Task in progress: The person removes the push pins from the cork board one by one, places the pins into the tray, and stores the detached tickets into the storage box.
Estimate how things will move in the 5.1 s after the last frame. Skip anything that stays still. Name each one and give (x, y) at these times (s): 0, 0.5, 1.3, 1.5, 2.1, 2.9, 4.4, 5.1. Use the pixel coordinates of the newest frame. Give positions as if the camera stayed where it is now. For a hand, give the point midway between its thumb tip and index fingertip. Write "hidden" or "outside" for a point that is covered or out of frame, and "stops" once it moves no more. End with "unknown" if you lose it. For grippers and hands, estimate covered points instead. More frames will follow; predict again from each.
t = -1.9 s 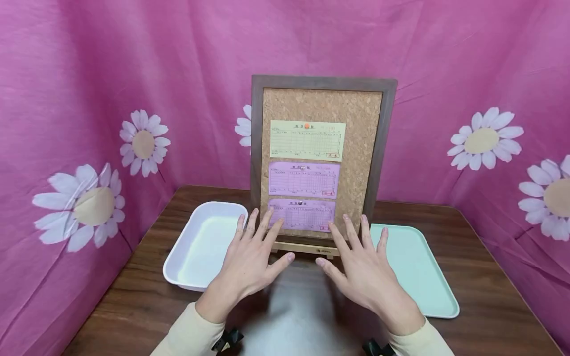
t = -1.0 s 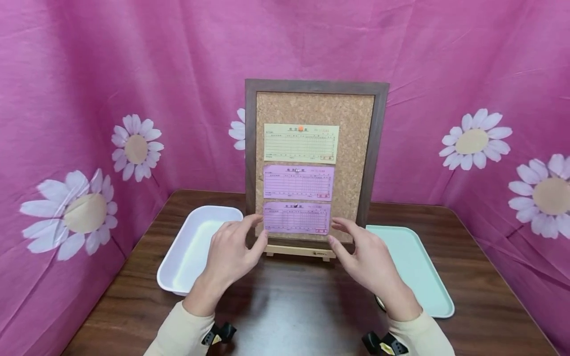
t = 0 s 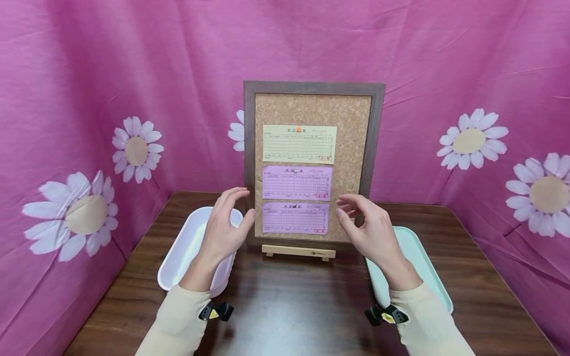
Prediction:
left hand: (255, 203) (252, 190) (249, 175) (250, 172) (255, 161) (263, 152) (273, 144) (273, 143)
right hand: (347, 206) (344, 197) (338, 180) (339, 176) (330, 163) (318, 147) (309, 133) (306, 130)

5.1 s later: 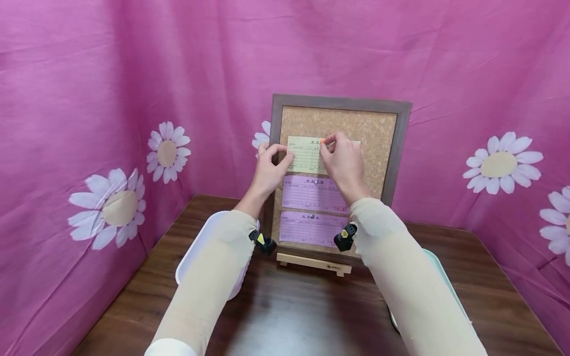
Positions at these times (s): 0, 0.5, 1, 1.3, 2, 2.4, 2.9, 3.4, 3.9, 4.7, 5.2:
yellow paper ticket: (321, 156) (321, 156) (320, 157) (321, 157) (321, 157) (320, 158) (321, 157) (320, 157) (316, 155) (305, 153) (297, 151)
left hand: (296, 152) (298, 154) (298, 155) (298, 154) (298, 155) (297, 155) (297, 154) (296, 154) (291, 153) (278, 151) (271, 146)
right hand: (330, 142) (330, 142) (330, 141) (330, 142) (330, 143) (331, 143) (331, 145) (338, 150) (350, 154) (364, 159) (375, 159)

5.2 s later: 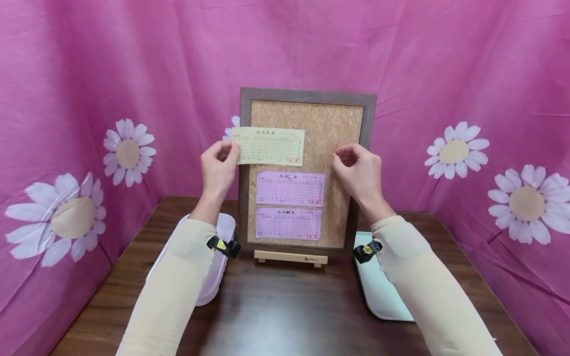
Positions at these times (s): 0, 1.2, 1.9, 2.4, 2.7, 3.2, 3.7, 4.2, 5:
yellow paper ticket: (268, 146) (246, 146) (230, 156) (218, 161) (211, 166) (204, 172) (202, 184) (199, 196) (196, 210)
orange push pin: hidden (367, 166) (385, 180) (393, 187) (396, 194) (398, 205) (397, 212) (395, 221) (391, 231)
left hand: (241, 143) (218, 142) (200, 151) (187, 157) (180, 161) (172, 168) (171, 178) (167, 188) (168, 203)
right hand: (345, 153) (378, 166) (396, 180) (404, 189) (408, 194) (409, 206) (407, 215) (406, 223) (402, 234)

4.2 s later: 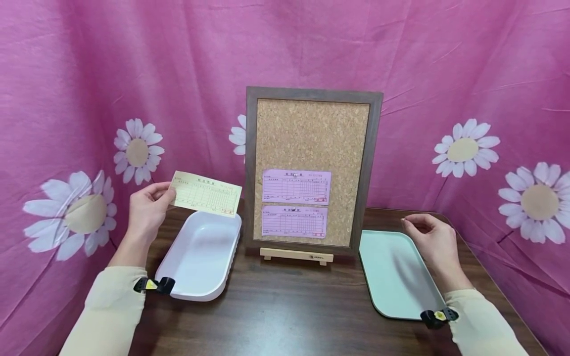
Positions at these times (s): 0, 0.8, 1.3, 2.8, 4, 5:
yellow paper ticket: (206, 194) (203, 208) (205, 219) (211, 239) (212, 245) (212, 245)
orange push pin: (403, 220) (398, 229) (395, 237) (390, 248) stops
left hand: (175, 187) (176, 201) (180, 209) (191, 224) (191, 208) (198, 204)
right hand: (413, 222) (409, 233) (405, 241) (399, 251) (413, 239) (405, 226)

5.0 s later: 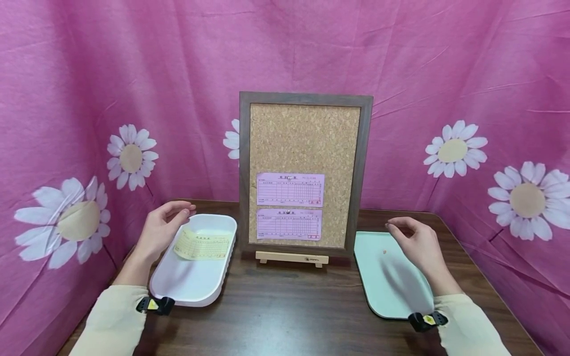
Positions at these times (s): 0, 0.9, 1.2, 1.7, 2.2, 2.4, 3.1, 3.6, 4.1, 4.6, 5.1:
left hand: (193, 208) (212, 204) (219, 203) (227, 199) (231, 197) (233, 195) (242, 191) (246, 189) (251, 188) (260, 184) (263, 183)
right hand: (398, 226) (375, 212) (366, 209) (356, 205) (347, 200) (343, 200) (329, 194) (325, 190) (318, 190) (312, 186) (308, 182)

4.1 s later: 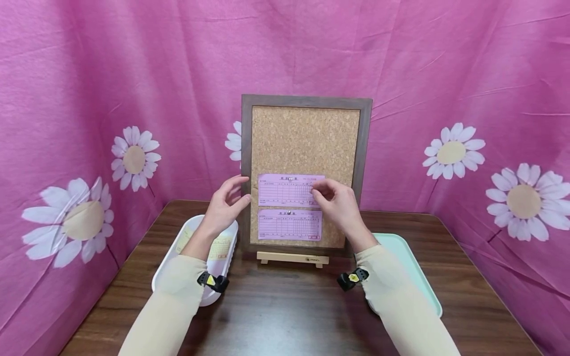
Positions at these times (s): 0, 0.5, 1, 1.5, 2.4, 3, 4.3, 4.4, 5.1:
left hand: (252, 188) (261, 185) (265, 184) stops
right hand: (319, 190) (313, 186) (308, 183) (305, 182) (297, 180) (296, 181) (298, 182) stops

